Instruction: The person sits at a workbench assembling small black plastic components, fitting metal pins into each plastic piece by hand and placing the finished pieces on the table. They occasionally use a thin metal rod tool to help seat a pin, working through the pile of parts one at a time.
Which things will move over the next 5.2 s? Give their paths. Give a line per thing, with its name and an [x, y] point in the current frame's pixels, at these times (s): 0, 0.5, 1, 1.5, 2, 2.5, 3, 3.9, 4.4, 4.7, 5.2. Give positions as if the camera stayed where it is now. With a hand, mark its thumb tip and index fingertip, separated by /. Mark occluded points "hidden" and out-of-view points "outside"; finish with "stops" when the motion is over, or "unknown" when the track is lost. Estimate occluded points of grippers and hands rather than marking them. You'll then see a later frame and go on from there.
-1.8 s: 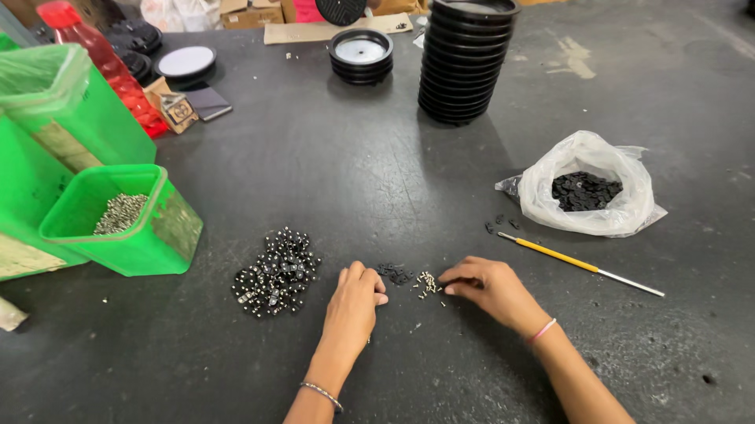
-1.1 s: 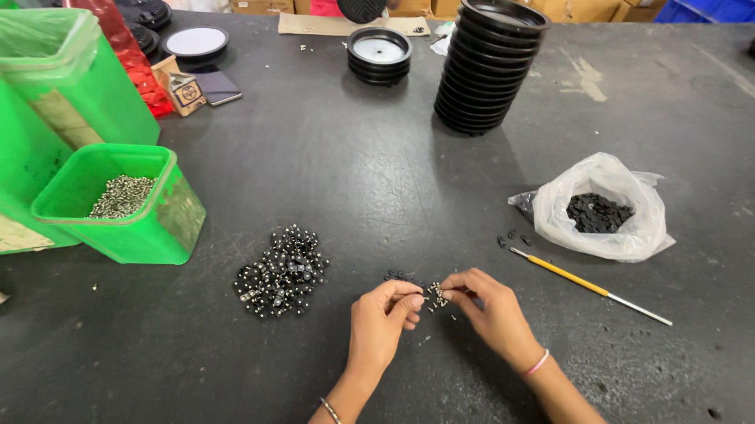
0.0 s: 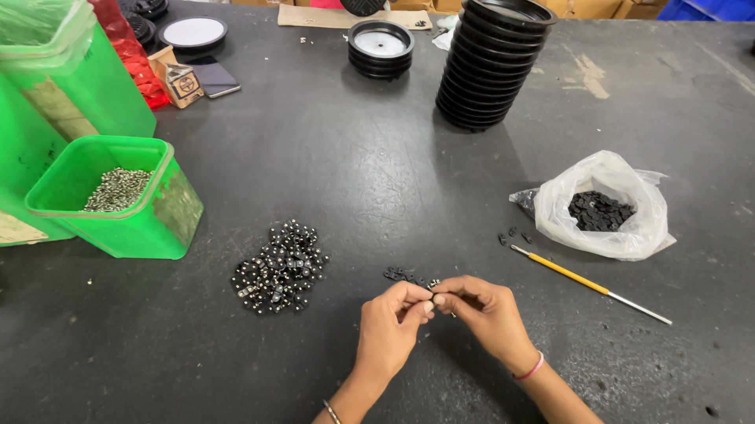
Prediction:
small black plastic piece: [432, 299] [416, 274] [432, 287] [439, 292] [441, 295] [338, 243] hidden hidden hidden hidden hidden
small metal pin: hidden hidden hidden hidden hidden hidden hidden hidden [450, 277] [448, 274] [435, 290]
left hand: [427, 304]/[428, 300] [412, 279]/[411, 276] [428, 291]/[429, 283] [437, 297]/[436, 292] [438, 302]/[436, 297] [336, 251]/[330, 244] [380, 270]/[388, 257] [415, 292]/[410, 284] [415, 292]/[413, 282] [423, 295]/[423, 286] [427, 297]/[427, 290]
right hand: [442, 302]/[437, 293] [470, 314]/[462, 303] [464, 298]/[459, 290] [453, 294]/[448, 284] [454, 298]/[446, 285] [476, 271]/[470, 251] [486, 268]/[484, 257] [450, 288]/[443, 276] [456, 283]/[454, 273] [458, 282]/[452, 270] [442, 296]/[439, 289]

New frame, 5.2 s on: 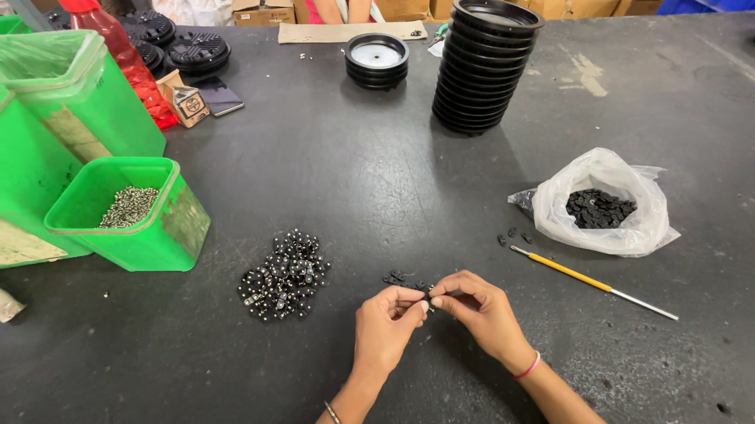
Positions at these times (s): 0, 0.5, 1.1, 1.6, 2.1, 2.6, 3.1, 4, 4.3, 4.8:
small black plastic piece: [427, 299] [432, 301] [409, 280] [418, 287] [426, 292] [428, 297] [435, 301] hidden hidden hidden
left hand: [423, 305]/[423, 298] [428, 307]/[429, 302] [404, 284]/[407, 281] [414, 295]/[417, 286] [422, 300]/[422, 296] [427, 301]/[427, 299] [434, 306]/[432, 304] [389, 284]/[387, 274] [387, 286]/[384, 280] [396, 287]/[395, 275]
right hand: [438, 303]/[435, 296] [443, 303]/[437, 294] [456, 287]/[451, 274] [443, 294]/[440, 285] [441, 296]/[435, 288] [439, 297]/[432, 286] [444, 301]/[437, 293] [453, 284]/[446, 272] [437, 289]/[425, 278] [435, 287]/[428, 279]

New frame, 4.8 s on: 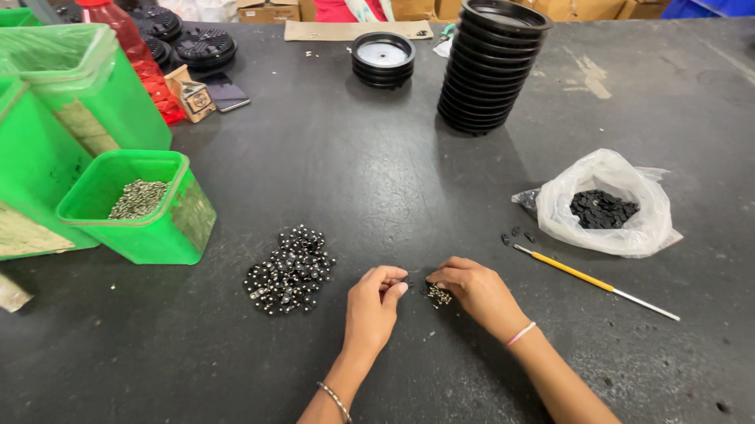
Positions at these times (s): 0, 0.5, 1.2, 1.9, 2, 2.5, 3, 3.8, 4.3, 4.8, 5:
small black plastic piece: [402, 280] [415, 284] [422, 290] [406, 273] [399, 270] [397, 275] [393, 275] [420, 282] [422, 281] stops
left hand: [402, 285]/[401, 273] [411, 287]/[410, 283] [418, 292]/[418, 291] [404, 278]/[405, 274] [396, 275]/[398, 270] [399, 278]/[403, 274] [395, 277]/[400, 278] [415, 287]/[416, 280] [418, 287]/[417, 282] [424, 290]/[422, 286] [422, 292]/[422, 287]
right hand: [440, 286]/[433, 278] [434, 287]/[434, 279] [432, 292]/[430, 283] [454, 280]/[450, 268] [458, 289]/[454, 280] [453, 286]/[451, 281] [446, 283]/[444, 280] [438, 284]/[438, 279] [438, 287]/[432, 280] stops

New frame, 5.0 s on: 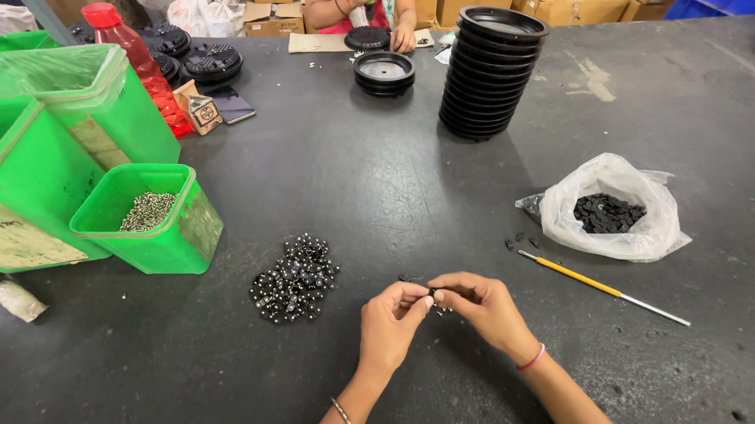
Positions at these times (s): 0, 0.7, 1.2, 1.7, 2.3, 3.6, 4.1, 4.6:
small black plastic piece: [431, 293] [299, 256] hidden hidden hidden hidden hidden hidden
left hand: [427, 300]/[427, 295] [296, 259]/[293, 255] [404, 288]/[403, 279] [412, 296]/[410, 289] [422, 299]/[415, 291] [416, 291]/[412, 285] [417, 296]/[420, 284] [424, 298]/[423, 293]
right hand: [442, 295]/[434, 285] [472, 267]/[465, 253] [468, 292]/[463, 283] [462, 300]/[459, 294] [453, 298]/[451, 295] [458, 295]/[452, 285] [450, 299]/[447, 293] [446, 292]/[441, 286]

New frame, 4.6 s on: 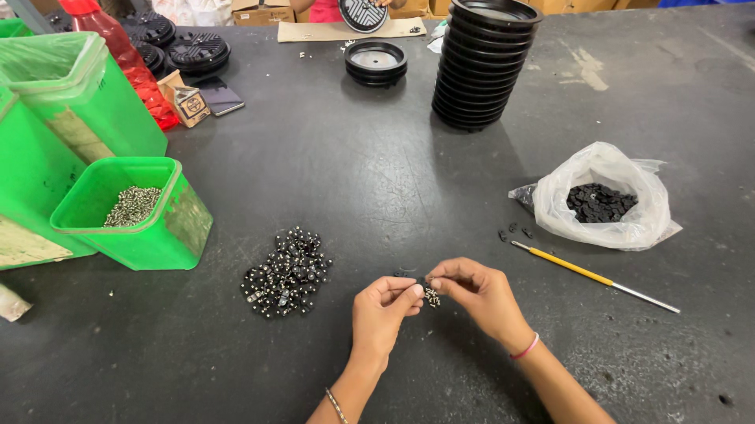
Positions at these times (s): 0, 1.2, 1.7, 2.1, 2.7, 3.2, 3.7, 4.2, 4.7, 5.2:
small black plastic piece: hidden hidden hidden [402, 274] [392, 283] [399, 284] [412, 284] [417, 283] [421, 285] [426, 283]
left hand: [417, 289]/[417, 284] [423, 291]/[422, 286] [421, 292]/[423, 287] [301, 270]/[299, 251] [390, 287]/[392, 280] [395, 287]/[393, 282] [406, 287]/[408, 282] [411, 287]/[408, 278] [418, 289]/[408, 274] [421, 289]/[412, 274]
right hand: [440, 283]/[435, 277] [434, 287]/[431, 281] [435, 288]/[428, 280] [455, 267]/[449, 251] [446, 288]/[438, 277] [436, 290]/[432, 282] [442, 282]/[444, 280] [435, 286]/[432, 280] stops

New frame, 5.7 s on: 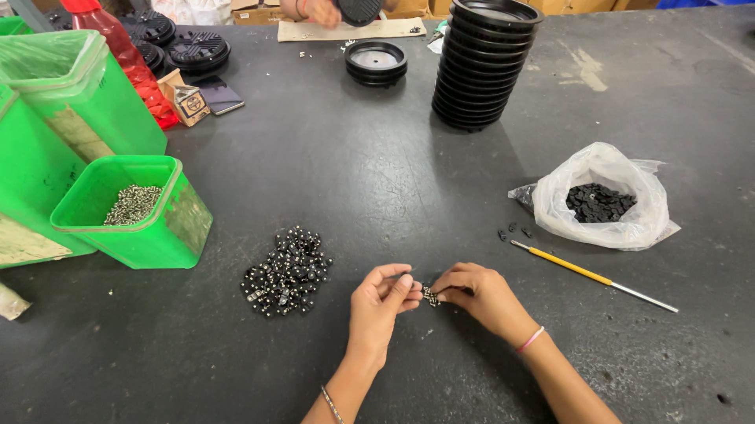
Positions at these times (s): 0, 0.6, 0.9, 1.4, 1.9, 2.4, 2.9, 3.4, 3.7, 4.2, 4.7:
small black plastic piece: [407, 276] [422, 283] [421, 282] [424, 284] [425, 286] [428, 290] hidden hidden hidden hidden hidden
left hand: [408, 279]/[411, 271] [416, 288]/[416, 281] [416, 286]/[416, 282] [423, 291]/[421, 285] [423, 292]/[422, 288] [426, 294]/[426, 292] [312, 263]/[302, 246] [419, 290]/[420, 279] [410, 291]/[406, 284] stops
right hand: [443, 296]/[438, 290] [441, 284]/[435, 278] [439, 286]/[431, 278] [436, 287]/[433, 280] [436, 288]/[432, 278] [437, 290]/[432, 284] [454, 265]/[446, 252] [445, 288]/[438, 276] [437, 295]/[427, 284] [434, 295]/[429, 288] [427, 298]/[425, 292]

